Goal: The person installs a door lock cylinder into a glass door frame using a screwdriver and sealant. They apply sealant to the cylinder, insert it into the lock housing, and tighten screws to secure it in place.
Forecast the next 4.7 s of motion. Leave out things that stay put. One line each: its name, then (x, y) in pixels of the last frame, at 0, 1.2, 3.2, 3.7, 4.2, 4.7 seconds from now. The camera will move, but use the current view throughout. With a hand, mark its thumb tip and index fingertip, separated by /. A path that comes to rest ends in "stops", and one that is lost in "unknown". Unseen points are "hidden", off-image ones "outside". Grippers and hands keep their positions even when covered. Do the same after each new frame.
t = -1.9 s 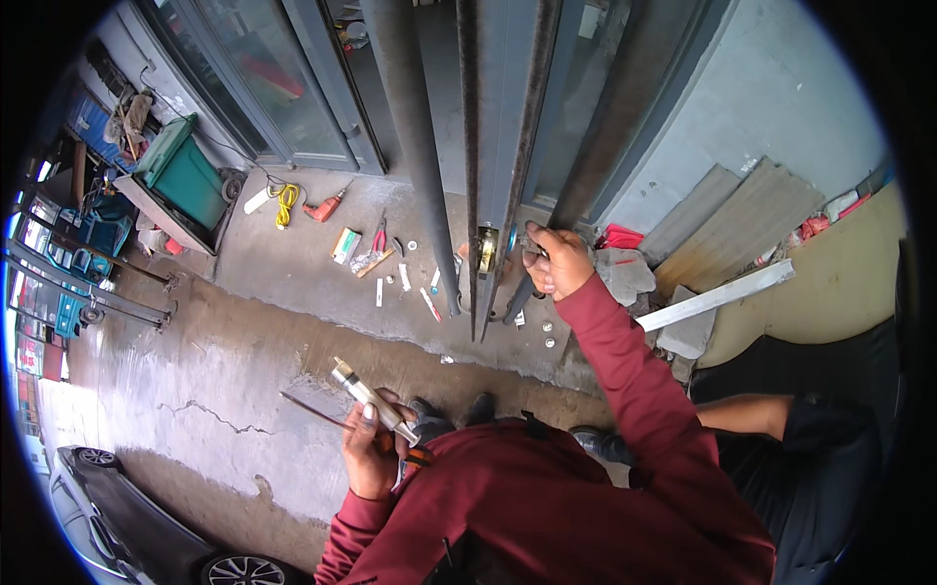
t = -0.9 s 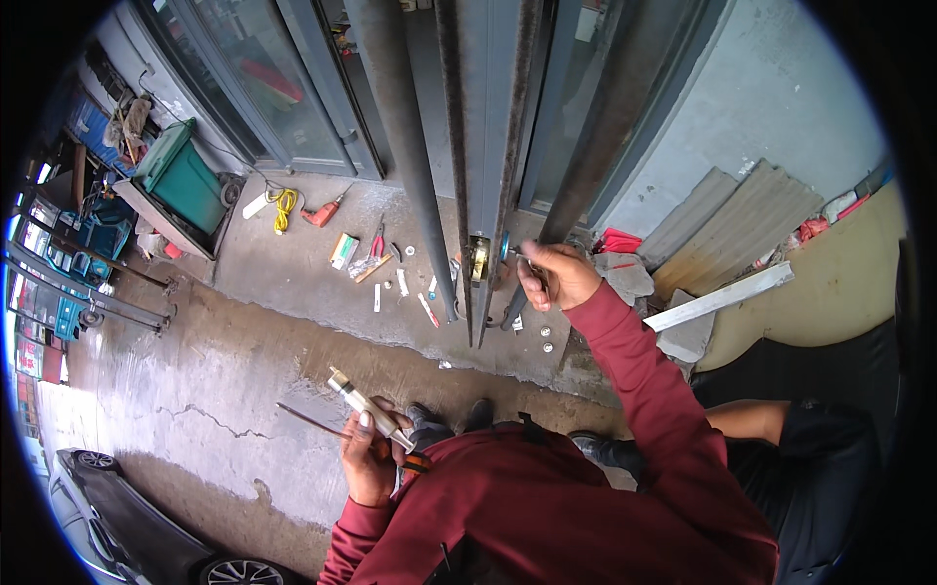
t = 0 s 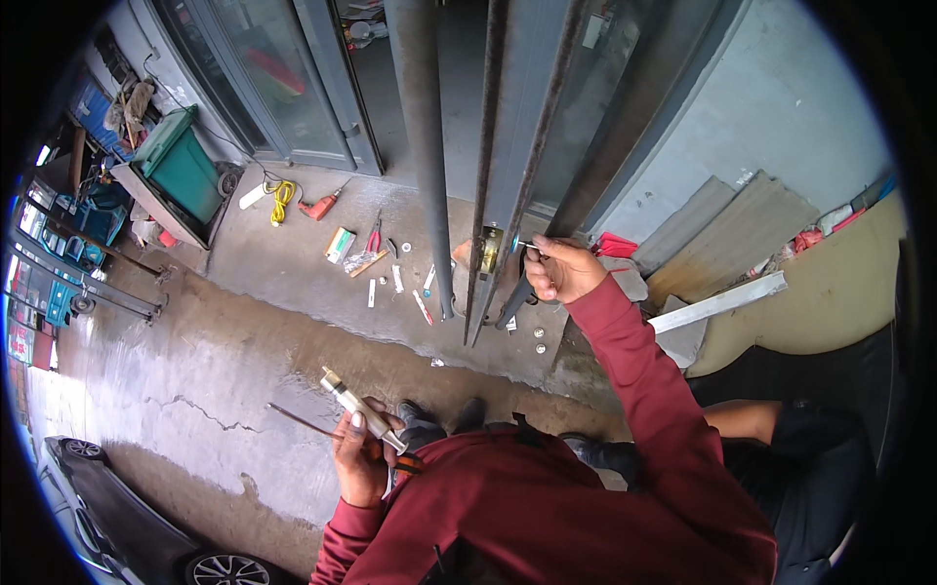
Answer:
sealant syringe: (360, 408) (361, 401) (360, 400) (383, 389) (435, 371) (484, 372)
orange and black screwdriver: (344, 440) (345, 432) (343, 430) (359, 419) (404, 387) (433, 355)
left hand: (354, 415)/(379, 408) (355, 408)/(379, 402) (352, 405)/(375, 399) (378, 397)/(400, 394) (430, 374)/(453, 367) (465, 355)/(494, 362)
right hand: (537, 236)/(540, 262) (524, 231)/(536, 261) (520, 224)/(531, 258) (516, 221)/(505, 255) (491, 399)/(492, 372) (483, 425)/(479, 382)

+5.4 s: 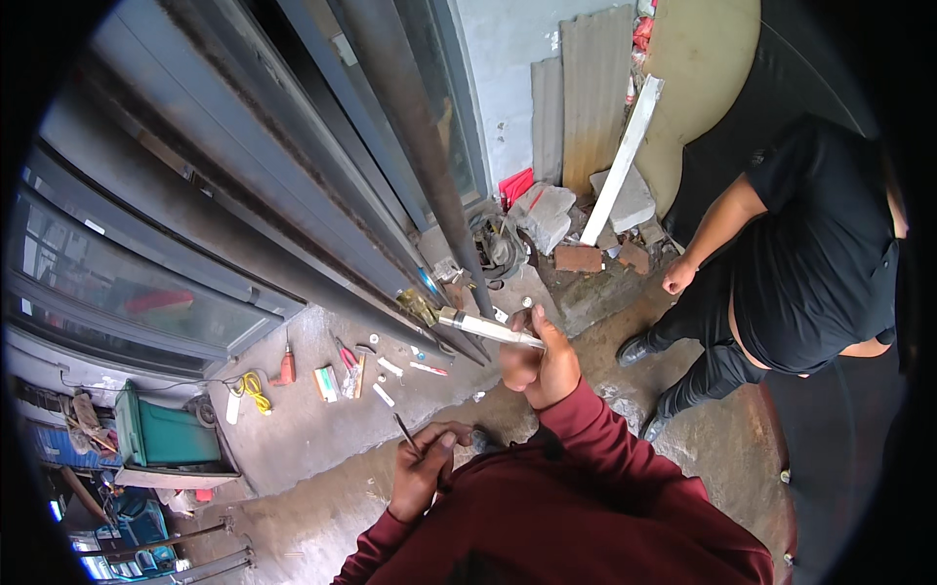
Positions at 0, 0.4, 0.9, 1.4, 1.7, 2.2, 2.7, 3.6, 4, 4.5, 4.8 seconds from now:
sealant syringe: (486, 328) (483, 327) (481, 325) (478, 326) (476, 330) (475, 326) (468, 326) (481, 298) (474, 299) stops
orange and black screwdriver: (417, 450) (417, 442) (423, 436) (420, 428) (416, 427) (416, 430) (414, 431) (426, 447) (426, 451) (424, 458) (422, 458)
left hand: (450, 435)/(466, 432) (450, 427)/(468, 423) (453, 418)/(470, 414) (451, 415)/(467, 409) (444, 415)/(462, 413) (443, 419)/(459, 414) (441, 417)/(458, 413) (444, 433)/(459, 429) (442, 437)/(457, 433) stops
right hand: (543, 304)/(516, 329) (537, 293)/(510, 322) (544, 286)/(514, 323) (543, 286)/(513, 331) (539, 291)/(503, 333) (537, 288)/(503, 329) (514, 289)/(492, 330) (519, 227)/(509, 278) (507, 227)/(501, 279) (494, 234)/(493, 282) (500, 233)/(495, 286)

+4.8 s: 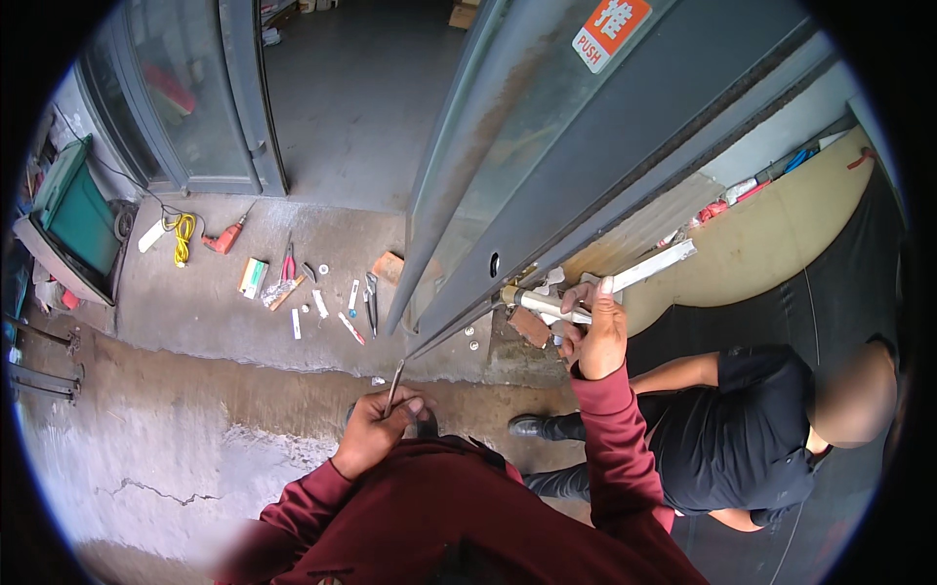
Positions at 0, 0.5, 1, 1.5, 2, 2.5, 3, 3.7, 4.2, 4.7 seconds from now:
bunch of silver keys: (540, 272) (540, 272) (540, 272) (540, 272) (540, 272) (540, 272) (540, 272) (524, 278) stops
sealant syringe: (545, 304) (544, 305) (546, 308) (541, 346) (432, 373) (372, 359) (368, 380) (412, 406) (420, 416) (420, 415)
orange and black screwdriver: (387, 409) (386, 407) (387, 402) (391, 395) (396, 394) (344, 374) (338, 401) (396, 448) (409, 460) (410, 461)
left hand: (417, 405)/(432, 408) (418, 401)/(431, 406) (420, 397)/(434, 399) (424, 398)/(435, 400) (433, 400)/(442, 404) (366, 352)/(385, 350) (360, 384)/(381, 384) (416, 422)/(428, 407) (428, 430)/(434, 413) (429, 431)/(435, 414)
right hand: (614, 277)/(568, 306) (613, 280)/(564, 313) (612, 284)/(564, 314) (609, 350)/(569, 363) (467, 418)/(451, 414) (451, 421)/(452, 407) (507, 377)/(508, 370) (521, 267)/(512, 281) (513, 268)/(505, 287) (517, 271)/(515, 282)

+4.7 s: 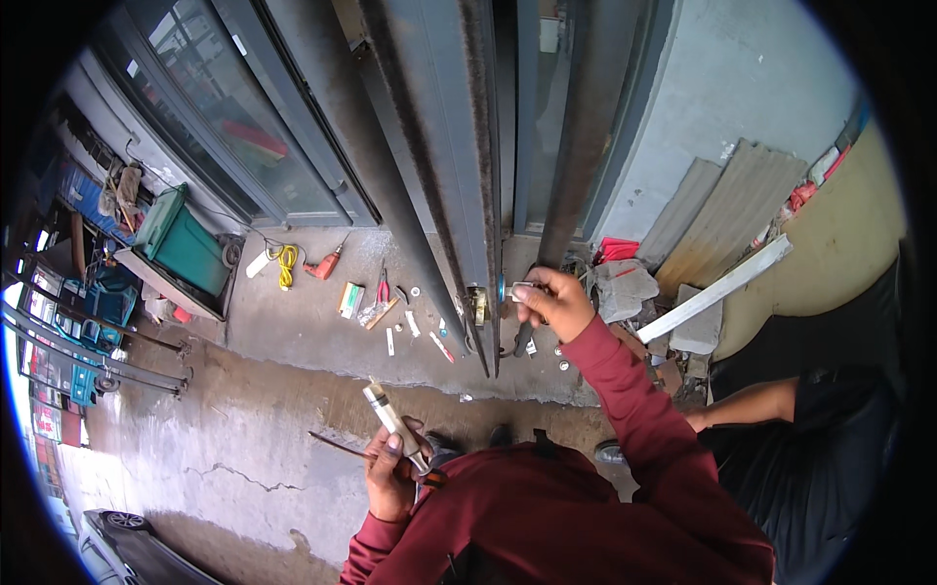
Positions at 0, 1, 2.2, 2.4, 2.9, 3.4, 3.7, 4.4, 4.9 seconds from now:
bunch of silver keys: (520, 291) (525, 285) (536, 304) (527, 291) (526, 289) (533, 290) (530, 290) (525, 279) (528, 279)
right hand: (520, 289)/(523, 301) (522, 292)/(527, 302) (526, 279)/(538, 308) (531, 283)/(532, 309) (527, 290)/(532, 286) (540, 261)/(531, 293) (527, 260)/(537, 296) (525, 272)/(533, 285) (532, 259)/(530, 278)

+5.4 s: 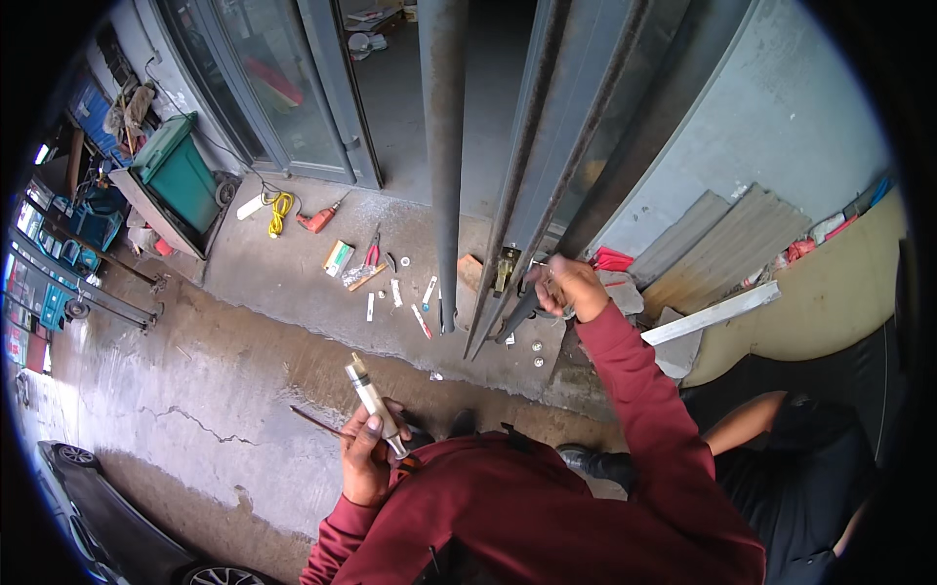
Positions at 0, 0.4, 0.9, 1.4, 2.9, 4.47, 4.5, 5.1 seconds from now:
bunch of silver keys: (540, 269) (546, 268) (547, 263) (539, 268) (535, 268) (525, 271) (524, 271) (517, 266)
right hand: (549, 262)/(535, 277) (539, 268)/(550, 264) (542, 265)/(546, 272) (540, 259)/(540, 267) (527, 266)/(524, 277) (535, 268)/(523, 281) (535, 268)/(523, 282) (519, 257)/(513, 278)

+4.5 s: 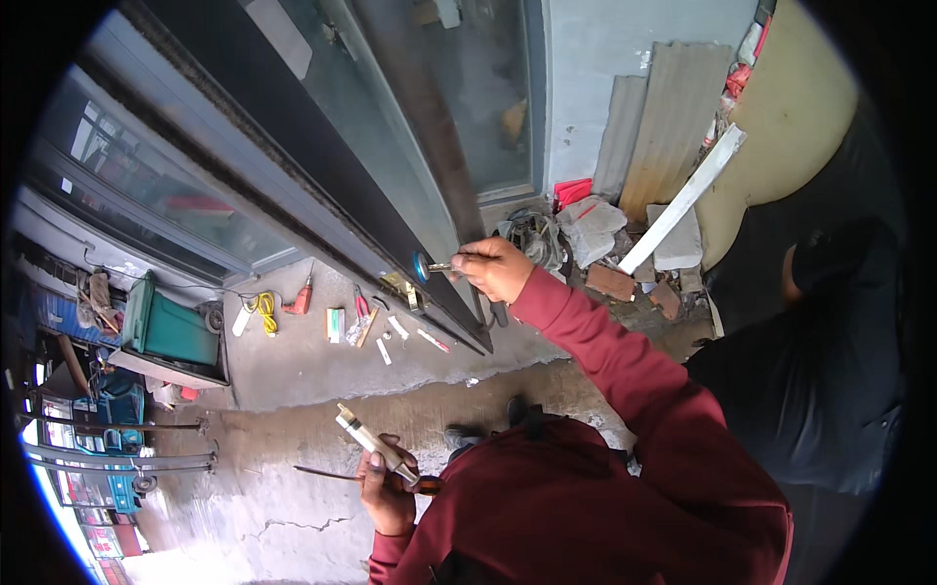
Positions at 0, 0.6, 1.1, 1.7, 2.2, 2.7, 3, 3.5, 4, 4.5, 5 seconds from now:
right hand: (453, 262)/(451, 279) (432, 261)/(442, 280) (440, 265)/(454, 265) (434, 248)/(454, 254) (432, 270)/(449, 264) (442, 261)/(453, 269) (448, 242)/(472, 280) (448, 260)/(462, 273) (447, 273)/(455, 265) (446, 263)/(450, 272) (443, 255)/(451, 270)

